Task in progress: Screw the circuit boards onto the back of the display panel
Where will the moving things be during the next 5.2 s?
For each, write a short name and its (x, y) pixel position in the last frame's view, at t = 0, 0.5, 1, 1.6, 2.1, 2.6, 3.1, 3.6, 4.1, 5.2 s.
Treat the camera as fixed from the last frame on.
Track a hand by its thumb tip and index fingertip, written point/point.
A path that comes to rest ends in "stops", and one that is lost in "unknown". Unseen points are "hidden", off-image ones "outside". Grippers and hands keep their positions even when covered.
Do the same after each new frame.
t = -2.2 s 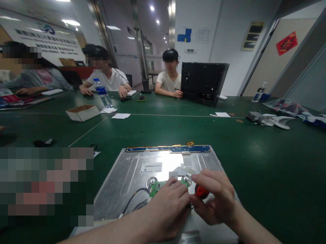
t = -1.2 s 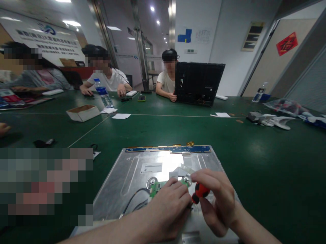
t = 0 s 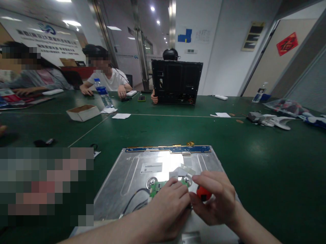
right hand: (197, 193)/(190, 183) (206, 197)/(191, 180) (206, 201)/(191, 182) (199, 197)/(190, 181) (199, 194)/(191, 179) (203, 196)/(192, 179) (204, 200)/(190, 183) (196, 191)/(191, 187) (204, 197)/(192, 183) (199, 200)/(190, 185)

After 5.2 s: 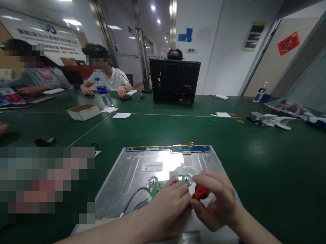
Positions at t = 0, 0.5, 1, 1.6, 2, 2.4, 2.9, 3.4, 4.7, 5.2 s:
red and black screwdriver: (200, 193) (202, 193) (199, 191) (201, 193) (198, 189) (199, 188) (199, 189) (194, 187) (200, 190) (201, 187)
right hand: (199, 199)/(191, 185) (197, 192)/(191, 183) (205, 194)/(191, 179) (197, 194)/(190, 183) (192, 192)/(188, 172) (199, 192)/(196, 178) (193, 191)/(196, 180) (199, 194)/(192, 178) (206, 190)/(199, 181) (200, 185)/(199, 181)

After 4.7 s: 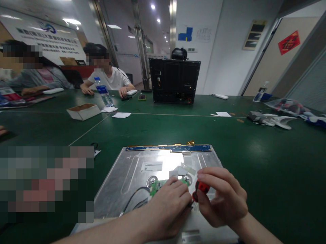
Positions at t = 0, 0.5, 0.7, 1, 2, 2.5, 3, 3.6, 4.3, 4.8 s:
red and black screwdriver: (200, 189) (201, 186) (200, 184) (201, 185) (200, 186) (197, 185) (194, 186) (197, 185) stops
right hand: (206, 189)/(199, 180) (200, 184)/(199, 180) (201, 182)/(198, 177) (204, 185)/(199, 179) (195, 186)/(199, 180) (198, 188)/(195, 177) (202, 185)/(193, 178) (195, 187)/(194, 180) (196, 185)/(195, 177) (197, 187)/(198, 178)

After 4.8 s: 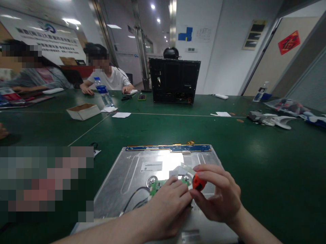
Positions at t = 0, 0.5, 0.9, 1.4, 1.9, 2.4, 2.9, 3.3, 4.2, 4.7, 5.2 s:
right hand: (197, 187)/(198, 178) (200, 192)/(194, 178) (202, 188)/(192, 176) (196, 188)/(190, 178) (194, 188)/(194, 175) (203, 189)/(194, 172) (204, 190)/(193, 174) (197, 185)/(191, 171) (201, 189)/(195, 174) (194, 187)/(194, 178) (199, 193)/(194, 178)

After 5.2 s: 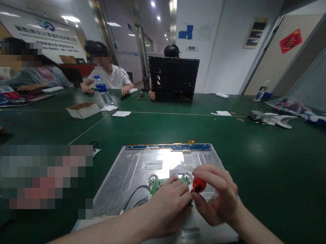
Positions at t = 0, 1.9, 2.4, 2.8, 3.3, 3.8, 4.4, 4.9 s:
right hand: (199, 192)/(195, 177) (202, 187)/(194, 176) (196, 186)/(192, 179) (200, 186)/(192, 174) (195, 186)/(192, 175) (201, 190)/(195, 173) (205, 193)/(196, 173) (195, 185)/(192, 173)

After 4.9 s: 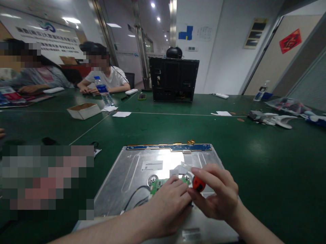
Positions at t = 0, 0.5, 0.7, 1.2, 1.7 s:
right hand: (195, 185)/(192, 173) (204, 193)/(197, 176) (198, 185)/(194, 174) (199, 188)/(200, 172) (202, 191)/(198, 175)

